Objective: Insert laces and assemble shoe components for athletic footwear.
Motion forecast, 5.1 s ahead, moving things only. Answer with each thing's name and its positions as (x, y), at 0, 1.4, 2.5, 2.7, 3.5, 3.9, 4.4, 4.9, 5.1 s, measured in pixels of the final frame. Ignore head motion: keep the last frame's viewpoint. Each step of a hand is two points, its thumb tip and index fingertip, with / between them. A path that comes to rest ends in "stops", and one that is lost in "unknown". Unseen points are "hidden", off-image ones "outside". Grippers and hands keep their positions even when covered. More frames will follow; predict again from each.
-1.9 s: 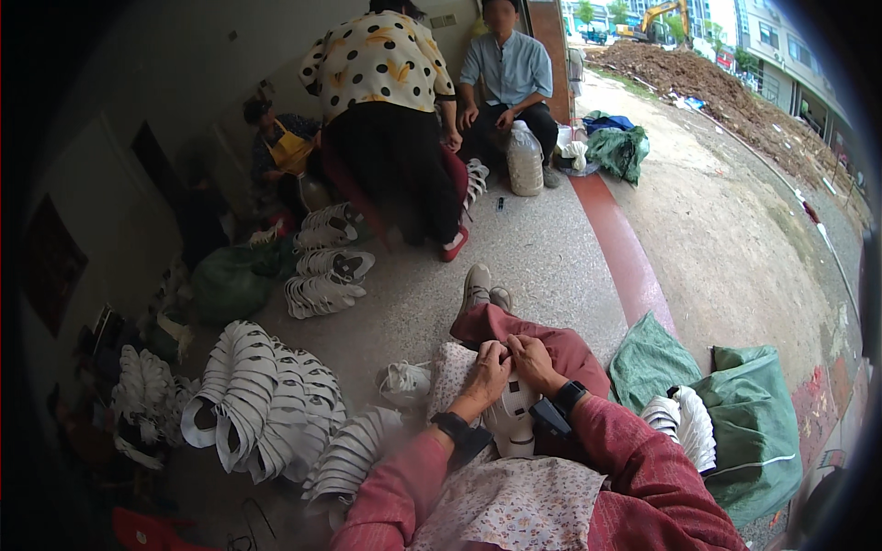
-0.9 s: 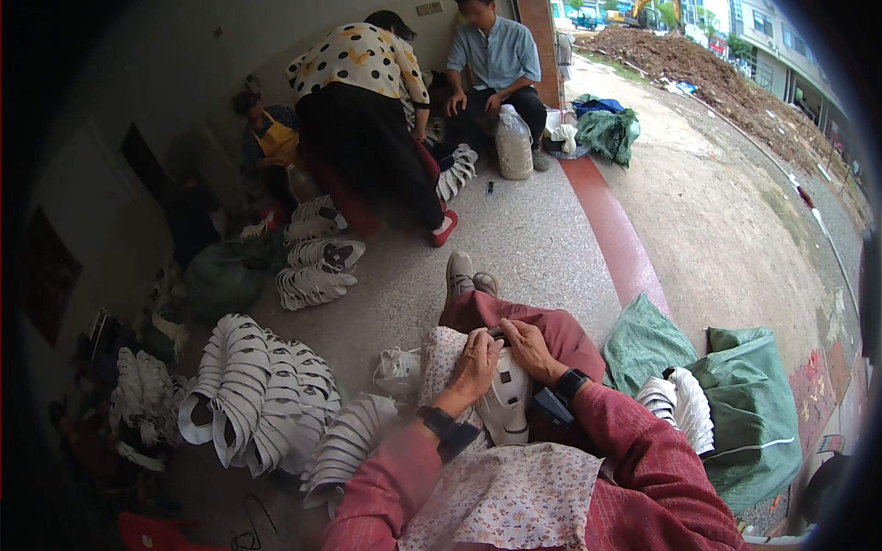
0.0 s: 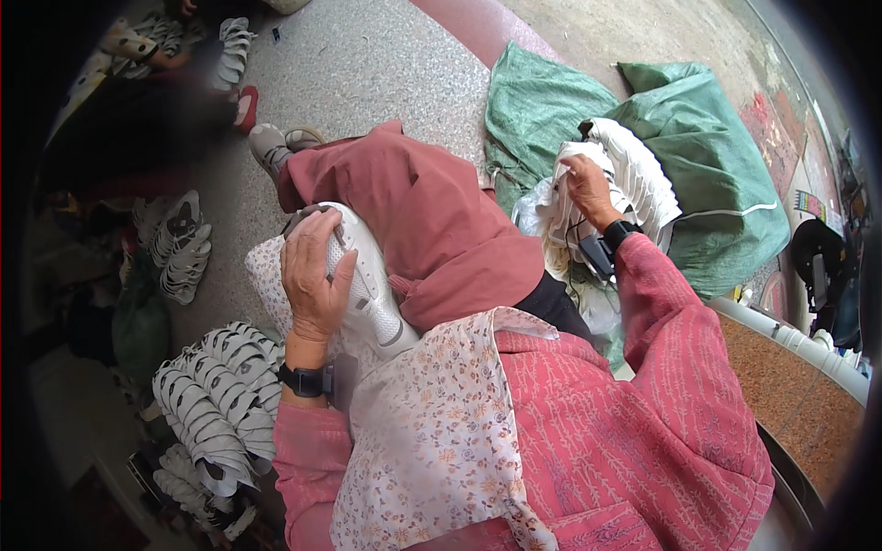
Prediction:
white sneaker upper with brown collar: (358, 282) (337, 275) stops
thin white plastic bag: (533, 215) (533, 215) (534, 211) (539, 207) (488, 196) (510, 181) (493, 170) (486, 158) (475, 160)
nested stack of white shoe uppers: (576, 193) (573, 199) (597, 174) stops
left hand: (356, 253)/(337, 216) (297, 366)/(299, 354) (266, 323)/(261, 317) (270, 321)/(265, 313) (273, 310)/(269, 306) (273, 317)/(269, 314) (269, 328)/(266, 328) (291, 316)/(281, 314) (288, 320)/(277, 320)
right hand: (572, 173)/(564, 162) (555, 195)/(552, 190) (548, 234)/(551, 234) (547, 235)/(550, 237) (571, 42)/(579, 82) (553, 171)/(542, 165) (507, 183)/(496, 180) (497, 151)/(497, 147) (478, 167)/(487, 147)

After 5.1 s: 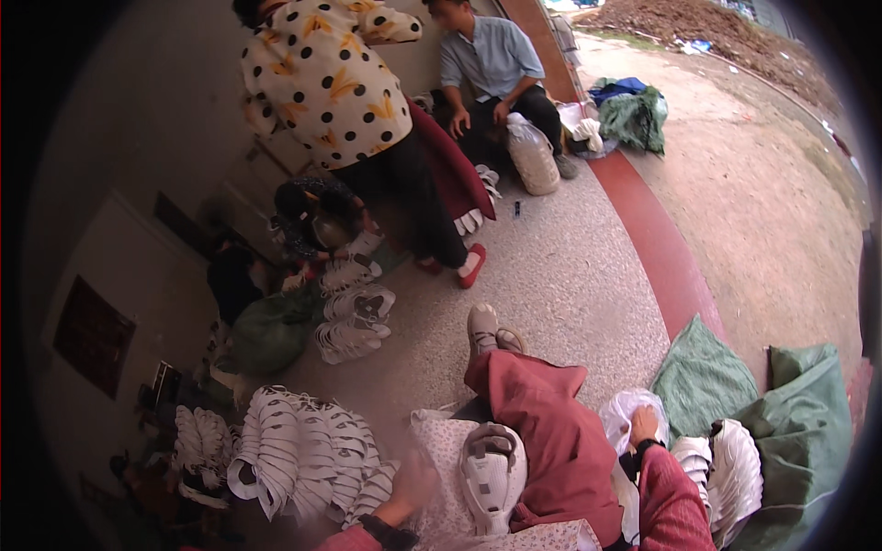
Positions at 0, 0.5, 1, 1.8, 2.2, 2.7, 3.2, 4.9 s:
thin white plastic bag: (628, 424) (647, 432) (643, 438) stops
bundle of cream shoelaces: hidden hidden (643, 500) (647, 457) (645, 457) (642, 458) (656, 449) (646, 451)
left hand: (431, 465)/(422, 458) (512, 442)/(515, 430) (646, 493)/(656, 492) (644, 444)/(649, 439) (641, 453)/(641, 445) (637, 458)/(636, 454) (658, 442)/(654, 443) (283, 435)/(283, 429)
right hand: (628, 427)/(643, 414) (659, 427)/(655, 433) (643, 469)/(646, 469) (628, 472)/(643, 460) (623, 473)/(637, 462) (619, 475)/(641, 462) (642, 454)/(670, 432) (658, 417)/(672, 409)

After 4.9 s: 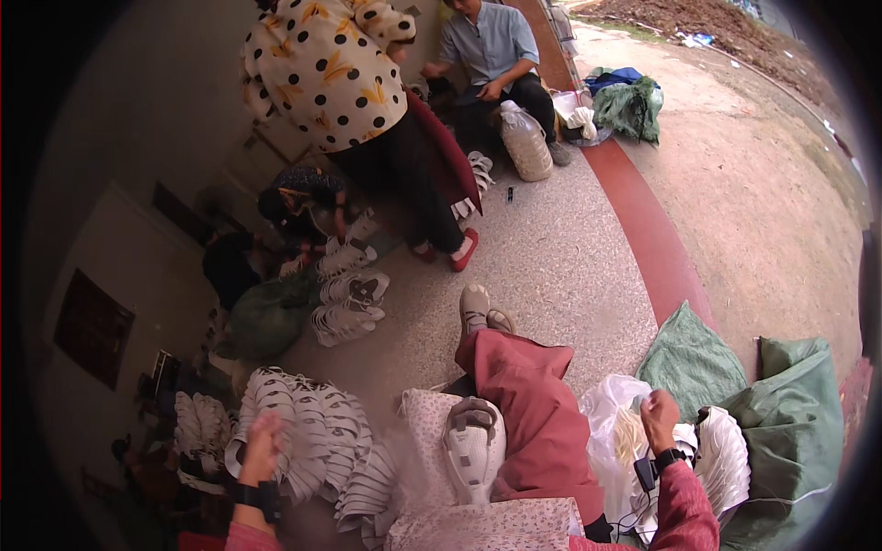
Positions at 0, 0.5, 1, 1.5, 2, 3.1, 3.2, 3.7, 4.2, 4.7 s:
white sneaker upper with brown collar: (474, 448) (474, 448) (474, 448) (474, 448) (474, 448) (474, 448) (474, 448) (481, 466) (488, 459) (482, 459)
flat white shoelace: hidden hidden (565, 495) (467, 499) (445, 458) (469, 509) (468, 512) (545, 514) outside hidden
left hand: (272, 416)/(272, 411) (360, 448)/(365, 446) (368, 424)/(379, 417) (417, 504)/(441, 499) (299, 454)/(308, 476) (358, 434)/(367, 426) (422, 446)/(423, 424) (498, 454)/(493, 412) (491, 447)/(496, 412) (488, 444)/(496, 411)
right hand: (639, 402)/(654, 395) (634, 431)/(647, 423) (644, 400)/(662, 376) (511, 495)/(513, 495) (719, 375)/(702, 374) (726, 392)/(716, 381) (614, 446)/(611, 432) outside/(511, 542) outside outside

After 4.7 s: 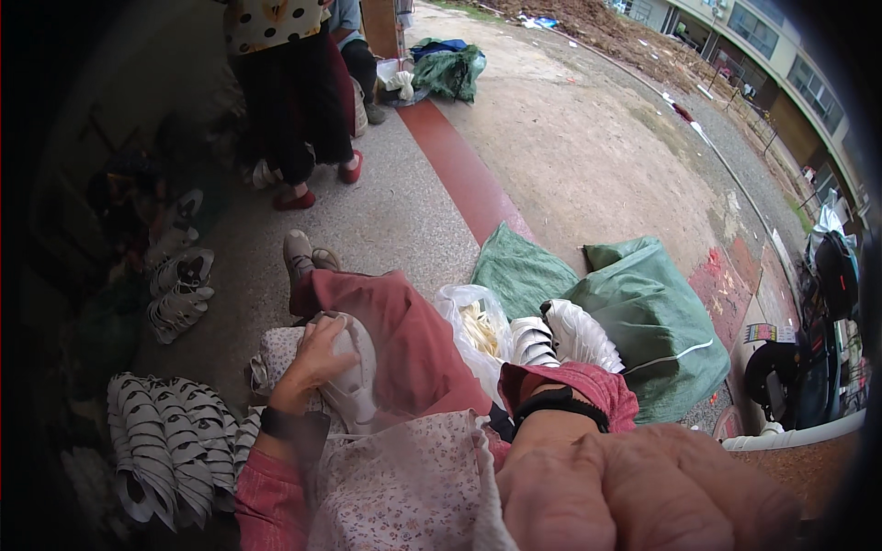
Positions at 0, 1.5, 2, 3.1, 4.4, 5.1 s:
left hand: (351, 355)/(348, 320) (331, 331)/(324, 302) (353, 334)/(349, 313) (328, 327)/(327, 312) (356, 391)/(352, 383) (358, 390)/(352, 382)
right hand: (418, 365)/(382, 335) (368, 326)/(358, 307) (375, 329)/(356, 310) (376, 330)/(363, 311) (379, 379)/(377, 377) (372, 380)/(367, 375)

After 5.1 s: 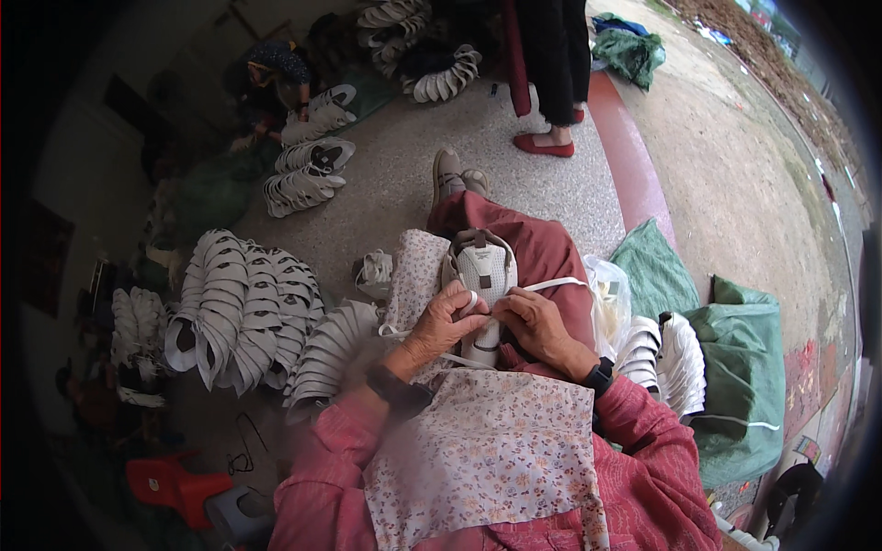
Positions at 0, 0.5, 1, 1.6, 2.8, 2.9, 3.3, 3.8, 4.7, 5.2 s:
flat white shoelace: (463, 360) (465, 360) (466, 361) (433, 348) (479, 319) (478, 317) (486, 306) (469, 321) (486, 315) (489, 311)
left hand: (484, 323)/(481, 314) (482, 320)/(480, 311) (481, 319)/(476, 312) (323, 333)/(314, 334) (247, 339)/(254, 341) (232, 353)/(238, 353) (202, 391)/(205, 383) (194, 433)/(199, 413) (217, 397)/(215, 386) (235, 354)/(228, 336)
right hand: (503, 319)/(501, 313) (504, 320)/(503, 313) (500, 324)/(494, 313) (520, 317)/(517, 302) (760, 319)/(759, 317) (752, 323)/(750, 320) (685, 315)/(678, 310) (542, 354)/(539, 337) (727, 298)/(726, 298) (760, 351)/(761, 342)

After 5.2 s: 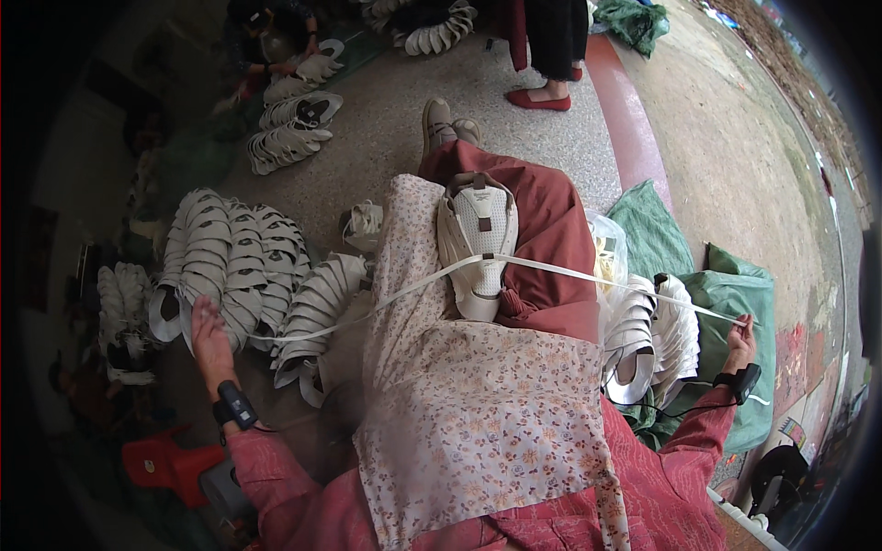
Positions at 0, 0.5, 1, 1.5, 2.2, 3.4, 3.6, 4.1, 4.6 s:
flat white shoelace: (485, 258) (507, 262) (501, 266) (500, 264) (514, 263) (443, 268) (445, 273) (452, 266) (476, 272)
left hand: (201, 318)/(193, 299) (489, 246)/(494, 236) (490, 256)/(494, 245) (492, 252)/(495, 251) (495, 253)/(504, 247) (292, 235)/(300, 225) (304, 249)/(310, 231) (369, 220)/(377, 198) (462, 259)/(463, 259)
right hand: (740, 320)/(741, 312) (534, 247)/(536, 240) (512, 271)/(519, 265) (508, 262)/(513, 263) (516, 256)/(513, 246) (522, 259)/(521, 240) (527, 266)/(520, 243) (509, 249)/(524, 240) (508, 251)/(514, 240)

